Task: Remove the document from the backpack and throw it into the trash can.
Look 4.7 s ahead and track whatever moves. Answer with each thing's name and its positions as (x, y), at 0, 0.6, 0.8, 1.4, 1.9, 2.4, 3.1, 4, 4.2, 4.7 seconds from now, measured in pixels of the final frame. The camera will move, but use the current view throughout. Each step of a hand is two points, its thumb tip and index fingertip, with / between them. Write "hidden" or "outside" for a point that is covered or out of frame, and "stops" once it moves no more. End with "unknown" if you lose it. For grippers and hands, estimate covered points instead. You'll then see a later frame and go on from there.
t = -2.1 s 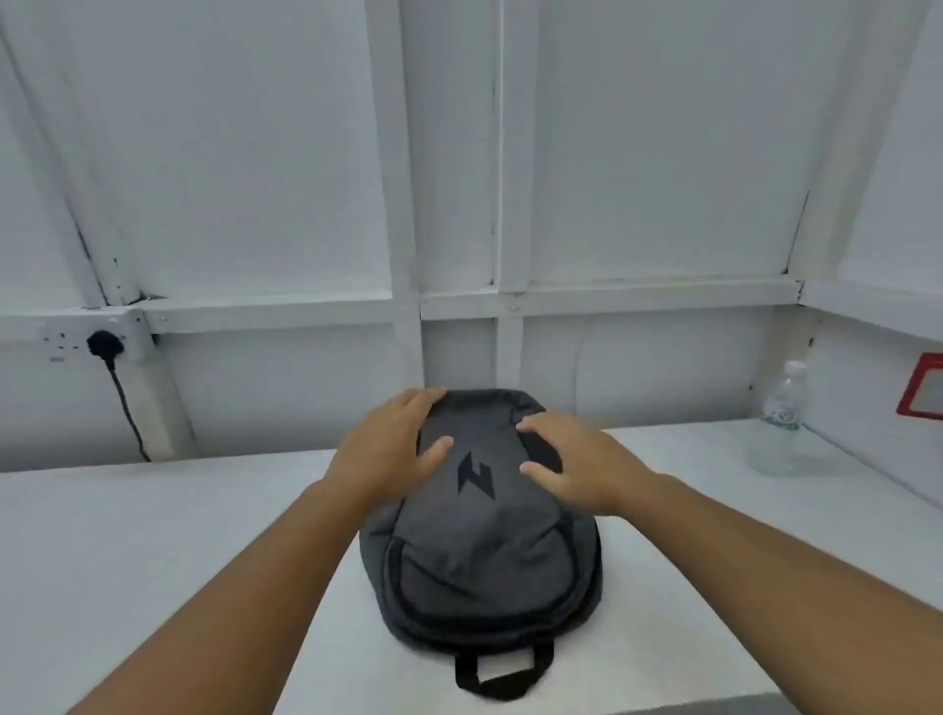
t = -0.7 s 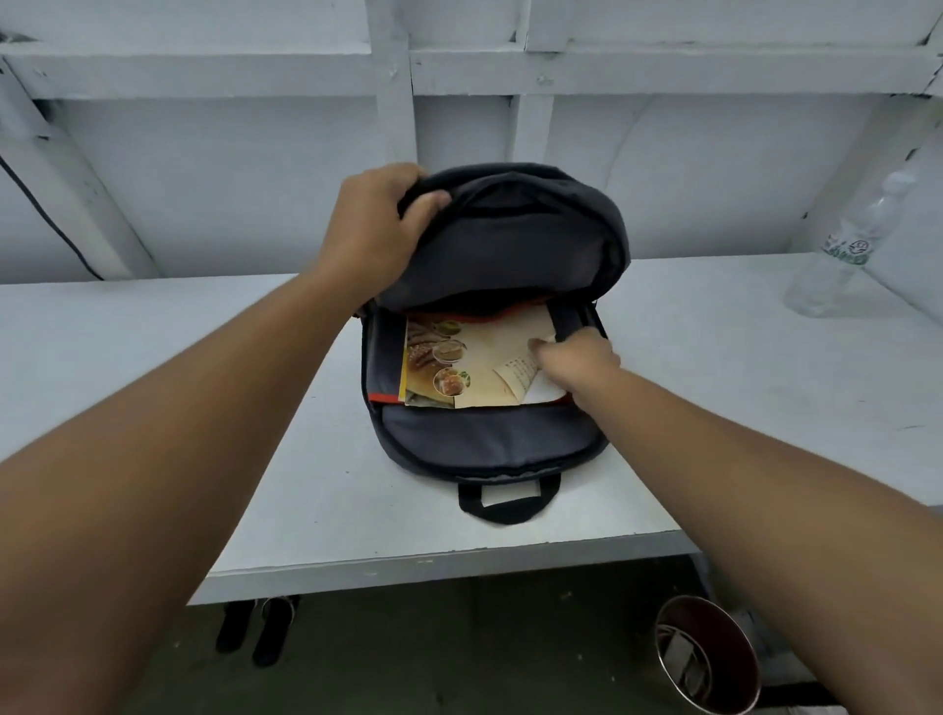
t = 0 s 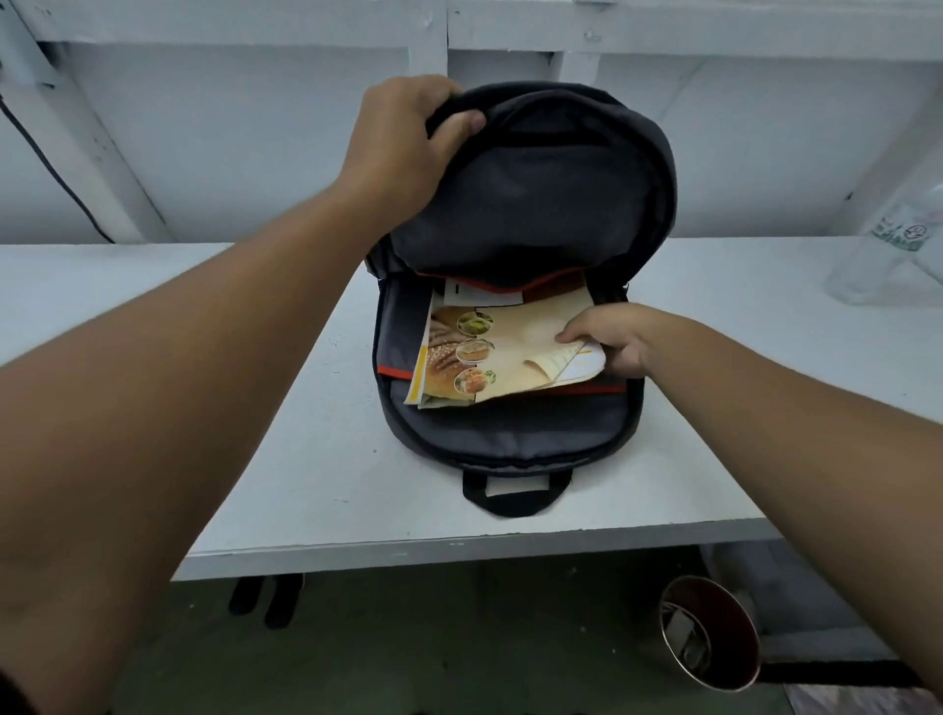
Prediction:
dark gray backpack: (516, 273) (523, 279) (513, 267) (495, 292) stops
tan booklet with bread pictures: (501, 346) (431, 663) hidden hidden hidden hidden hidden (816, 658) (783, 648) (755, 651)
left hand: (475, 103)/(462, 120) (469, 208)/(468, 213) (469, 330)/(467, 314) (479, 692)/(515, 693) (450, 626)/(511, 680) (503, 562)/(549, 611) outside (710, 579)/(722, 575) (703, 569)/(714, 569) (689, 593)/(694, 595)
right hand: (559, 347)/(559, 343) (582, 483)/(565, 450) (628, 583)/(606, 534) outside outside/(715, 670) (817, 674)/(772, 626) outside (801, 653)/(797, 647) (780, 641)/(780, 638) (755, 664)/(759, 655)

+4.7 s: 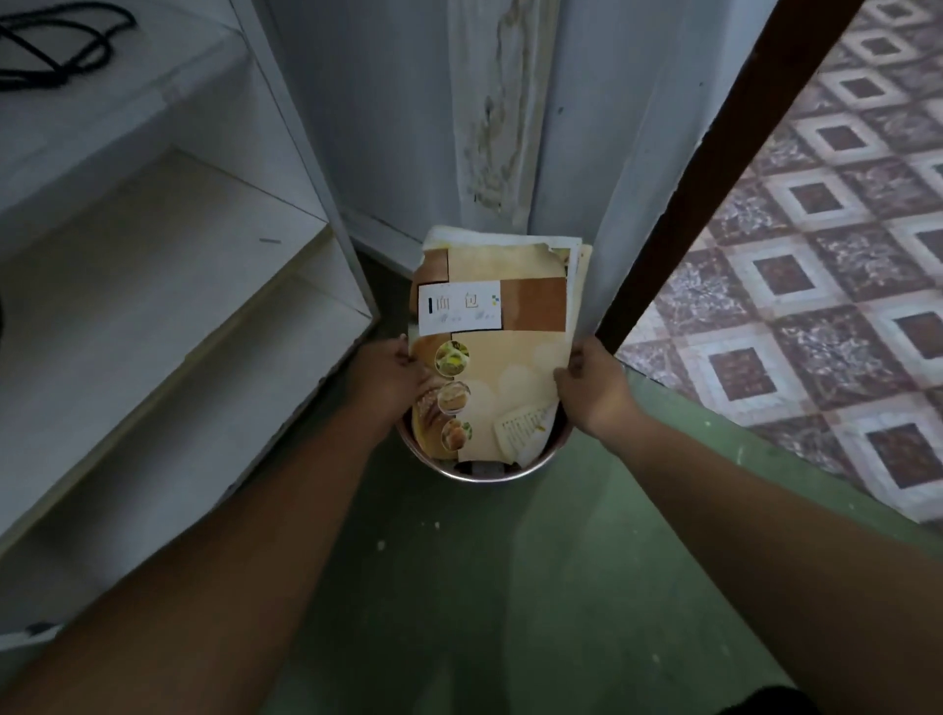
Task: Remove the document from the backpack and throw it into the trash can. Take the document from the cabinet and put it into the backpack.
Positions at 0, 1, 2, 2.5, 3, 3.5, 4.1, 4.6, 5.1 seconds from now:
tan booklet with bread pictures: (494, 346) (480, 381) hidden hidden hidden hidden hidden hidden hidden
left hand: (423, 361)/(431, 357) (438, 363)/(433, 334) unknown
right hand: (563, 366)/(561, 349) (537, 367)/(544, 345) unknown

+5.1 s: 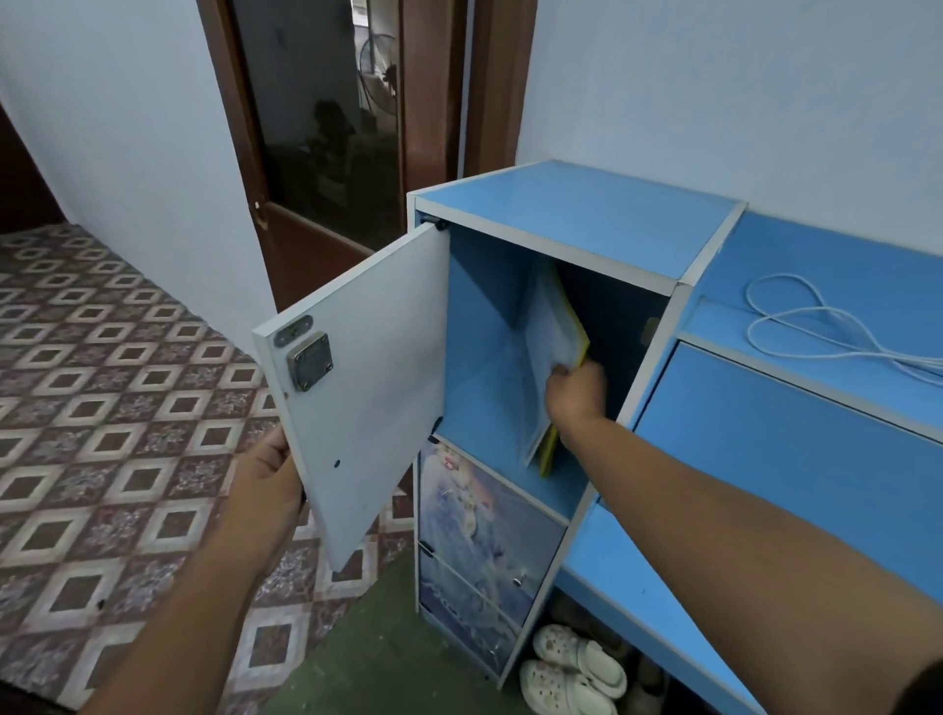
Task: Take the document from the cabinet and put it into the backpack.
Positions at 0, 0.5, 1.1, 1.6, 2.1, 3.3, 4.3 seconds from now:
cabinet door with Elsa picture: (361, 380) (355, 382) (386, 391) (519, 362) (558, 325) (617, 348) hidden
document in clear and yellow folders: (551, 361) (540, 401) (711, 447) (815, 501) (809, 514) (860, 458) outside
left hand: (329, 435)/(334, 425) (314, 434)/(328, 426) (350, 452)/(374, 451) (527, 453)/(533, 469) (554, 397)/(596, 425) (745, 485)/(688, 448) outside
right hand: (558, 364)/(559, 368) (557, 393)/(560, 410) (695, 364)/(722, 334) (756, 403)/(771, 354) (723, 406)/(720, 353) outside/(924, 479) outside

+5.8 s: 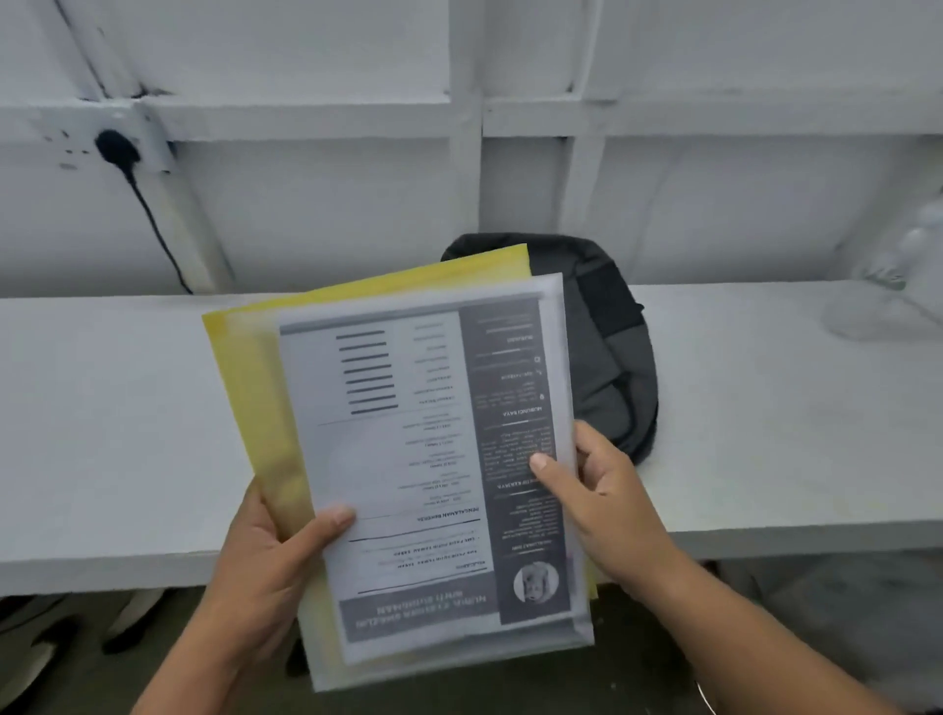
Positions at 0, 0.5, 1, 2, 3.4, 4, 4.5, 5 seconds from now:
dark gray backpack: (597, 346) (597, 346) (560, 279) (536, 311) (518, 339) (502, 343) stops
document in clear and yellow folders: (420, 472) (503, 455) (528, 498) (560, 411) (574, 373) hidden hidden hidden
left hand: (349, 516)/(323, 462) (437, 477)/(419, 426) (461, 511)/(441, 452) (515, 393)/(473, 369) (570, 398)/(559, 357) (530, 472)/(523, 438) (538, 427)/(537, 410) (626, 376)/(631, 367)
right hand: (535, 451)/(524, 430) (641, 416)/(618, 418) (624, 253)/(616, 262) (637, 246)/(624, 254) (641, 312)/(628, 311) (629, 462)/(605, 429) (656, 411)/(643, 394) (734, 336)/(726, 332)

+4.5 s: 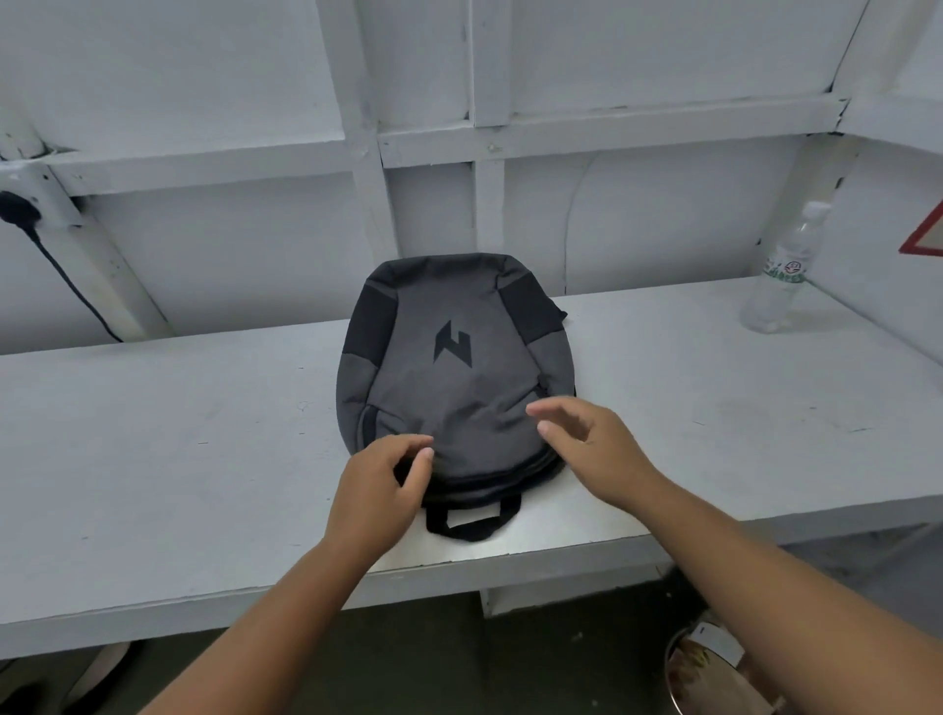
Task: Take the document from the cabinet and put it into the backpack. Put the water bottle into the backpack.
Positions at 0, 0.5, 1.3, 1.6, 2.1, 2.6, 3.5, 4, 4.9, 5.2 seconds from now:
clear plastic water bottle: (784, 268) (784, 268) (784, 268) (784, 268) (784, 268) (789, 256) (720, 282) (642, 331) (550, 441) (529, 439)
left hand: (426, 452)/(430, 435) (512, 393)/(517, 383) (682, 302)/(689, 297) (720, 312)/(725, 307) (763, 300)/(755, 286) (799, 287)/(791, 263) (724, 318)/(717, 293) (655, 368)/(639, 337) (565, 455)/(531, 398) (541, 458)/(511, 406)
right hand: (541, 425)/(526, 410) (606, 346)/(600, 342) (796, 300)/(795, 297) (821, 292)/(821, 289) (814, 257)/(852, 237) (783, 243)/(794, 226) (716, 252)/(722, 235) (636, 302)/(637, 280) (543, 425)/(524, 377) (550, 463)/(522, 435)

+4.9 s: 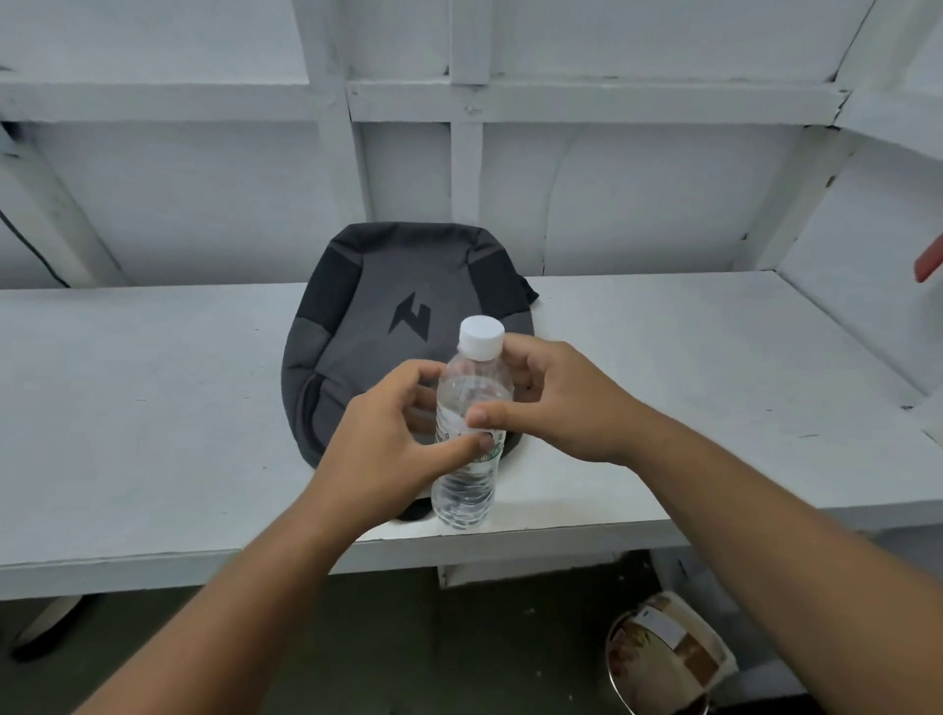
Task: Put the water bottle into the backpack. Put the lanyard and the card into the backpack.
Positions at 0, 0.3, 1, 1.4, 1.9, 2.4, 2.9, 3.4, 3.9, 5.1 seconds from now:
dark gray backpack: (398, 339) (398, 339) (397, 333) (400, 335) (404, 334) (397, 344) (403, 343) (420, 355) (432, 336) (432, 336)
clear plastic water bottle: (471, 427) (446, 424) (490, 378) (490, 362) (493, 349) (493, 331) (480, 318) hidden hidden hidden
left hand: (491, 442)/(464, 380) (463, 444)/(440, 387) (487, 420)/(503, 356) (494, 394)/(509, 357) (501, 402)/(495, 345) (499, 340)/(494, 313) (519, 395)/(529, 342) (401, 402)/(409, 361) (404, 464)/(416, 429) (868, 339)/(872, 326)
right hand: (470, 409)/(459, 357) (491, 447)/(467, 416) (463, 243)/(458, 241) (467, 251)/(462, 249) (465, 253)/(458, 248) (470, 261)/(459, 263) (480, 277)/(469, 280) (480, 380)/(470, 371) (483, 451)/(472, 422) (911, 350)/(919, 318)

